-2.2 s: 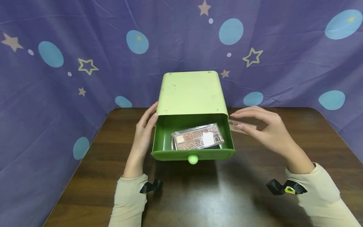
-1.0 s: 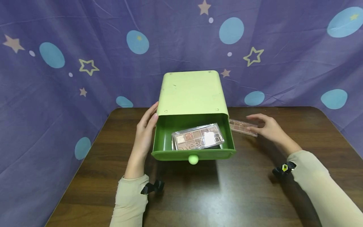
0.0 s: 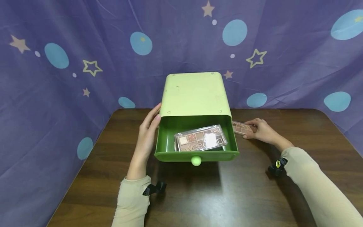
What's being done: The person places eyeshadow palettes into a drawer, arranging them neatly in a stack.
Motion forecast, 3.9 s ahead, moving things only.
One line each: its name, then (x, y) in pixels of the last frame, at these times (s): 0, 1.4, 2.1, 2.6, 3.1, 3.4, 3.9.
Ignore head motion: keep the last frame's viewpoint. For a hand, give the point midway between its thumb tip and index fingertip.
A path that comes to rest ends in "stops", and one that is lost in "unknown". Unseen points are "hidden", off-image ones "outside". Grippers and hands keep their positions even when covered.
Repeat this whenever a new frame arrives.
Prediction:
clear-cased brown eyeshadow palette: (243, 129) (258, 125) (257, 132) (237, 133) (214, 133) (205, 134) (200, 134)
right hand: (240, 130) (255, 128) (254, 134) (235, 137) (212, 138) (203, 138) (197, 138)

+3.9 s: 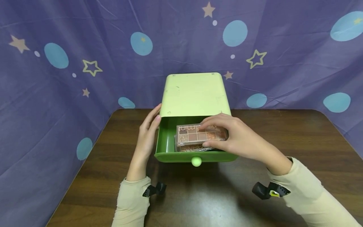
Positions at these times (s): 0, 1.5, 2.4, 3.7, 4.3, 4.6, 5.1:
clear-cased brown eyeshadow palette: (201, 134) (198, 123) stops
green plastic drawer with round knob: (196, 142) (196, 142) (196, 142) (196, 139) (196, 134) (195, 132) (195, 129)
right hand: (197, 139) (210, 144) (193, 165) (190, 158) (190, 152) (189, 147) (189, 140)

